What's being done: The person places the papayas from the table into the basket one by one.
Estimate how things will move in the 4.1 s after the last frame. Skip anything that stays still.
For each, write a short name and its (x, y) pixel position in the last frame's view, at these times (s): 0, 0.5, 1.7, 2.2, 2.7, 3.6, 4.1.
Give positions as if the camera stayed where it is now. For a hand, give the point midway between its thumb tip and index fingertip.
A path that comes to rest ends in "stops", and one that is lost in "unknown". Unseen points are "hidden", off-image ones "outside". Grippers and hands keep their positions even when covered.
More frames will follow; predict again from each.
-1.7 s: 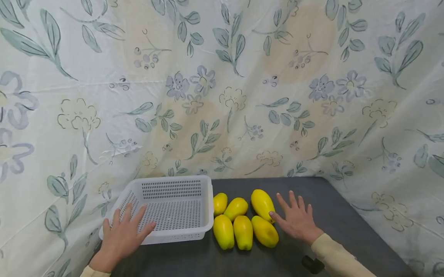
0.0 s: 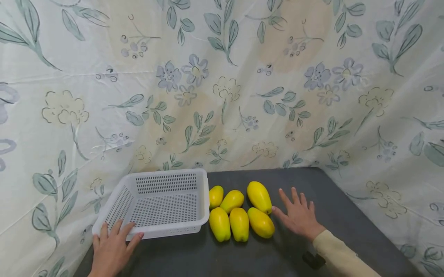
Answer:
yellow papaya: (261, 222) (261, 222) (262, 215) (262, 192) (220, 183) (185, 212) (178, 215)
right hand: (278, 200) (263, 208) (263, 207) (264, 185) (221, 177) (182, 204) (184, 202)

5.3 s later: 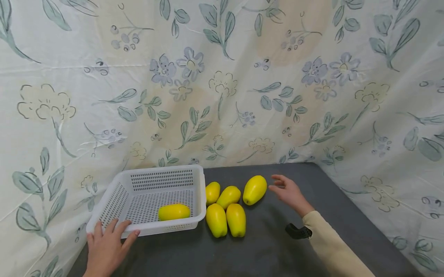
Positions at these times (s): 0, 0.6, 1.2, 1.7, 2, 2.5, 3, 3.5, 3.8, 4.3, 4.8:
yellow papaya: (236, 219) (236, 219) (236, 219) (236, 219) (235, 218) (237, 216) (246, 200) (248, 197) (248, 196) (221, 188) (191, 199)
right hand: (272, 182) (272, 185) (249, 197) (234, 211) (234, 211) (237, 208) (246, 191) (249, 188) (248, 187) (220, 178) (190, 189)

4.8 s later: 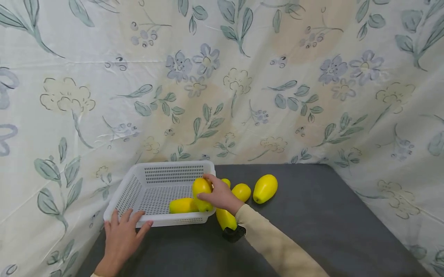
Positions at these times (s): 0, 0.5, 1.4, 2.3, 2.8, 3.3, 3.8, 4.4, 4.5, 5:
yellow papaya: (203, 195) (210, 211) stops
yellow papaya: (226, 219) (226, 219) (226, 219) (226, 219) (226, 219) (226, 219) (226, 219) (226, 215) (226, 215) (234, 212)
right hand: (201, 185) (203, 187) (217, 182) (266, 186) (268, 194) (268, 195) (253, 199) (225, 210) (225, 210) (234, 206)

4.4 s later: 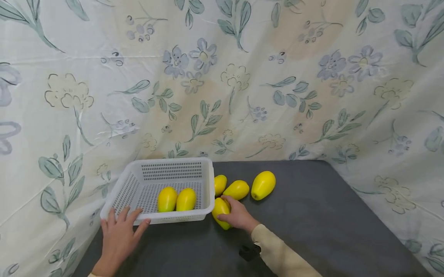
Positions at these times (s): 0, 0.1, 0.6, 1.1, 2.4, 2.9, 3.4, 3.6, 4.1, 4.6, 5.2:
yellow papaya: (221, 213) (221, 213) (229, 210) (254, 190) (236, 191) (197, 197) (170, 202) stops
right hand: (221, 208) (221, 208) (229, 205) (255, 183) (238, 182) (205, 183) (206, 185) (206, 185) (233, 182) (284, 192) (287, 199)

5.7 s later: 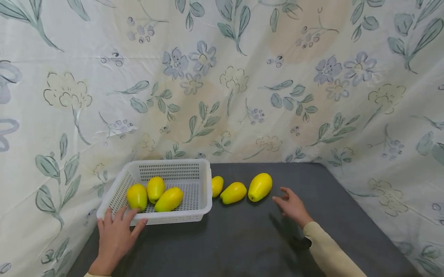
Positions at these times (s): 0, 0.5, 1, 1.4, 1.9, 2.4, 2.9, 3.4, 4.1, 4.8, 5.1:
large yellow papaya: (260, 187) (260, 187) (260, 187) (260, 187) (261, 188) (267, 194) (273, 205) (273, 206) (229, 185) (205, 189) (200, 191)
right hand: (279, 194) (268, 181) (267, 180) (267, 181) (269, 180) (275, 186) (282, 197) (282, 198) (236, 176) (210, 178) (211, 179)

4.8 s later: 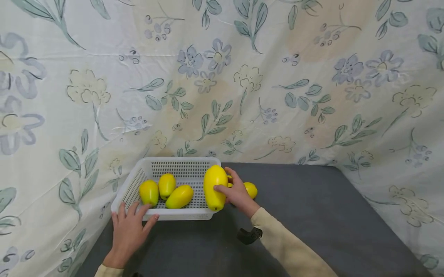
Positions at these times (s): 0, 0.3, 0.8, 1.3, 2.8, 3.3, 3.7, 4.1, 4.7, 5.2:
large yellow papaya: (216, 188) (211, 189) (198, 191) stops
yellow papaya: (248, 191) (248, 191) (248, 191) (248, 191) (248, 191) (248, 191) (248, 191) (241, 189) (244, 190) (261, 195)
right hand: (221, 177) (222, 178) (226, 179) (233, 179) (292, 204) (284, 200) (262, 188) (250, 183) (252, 184) (268, 188)

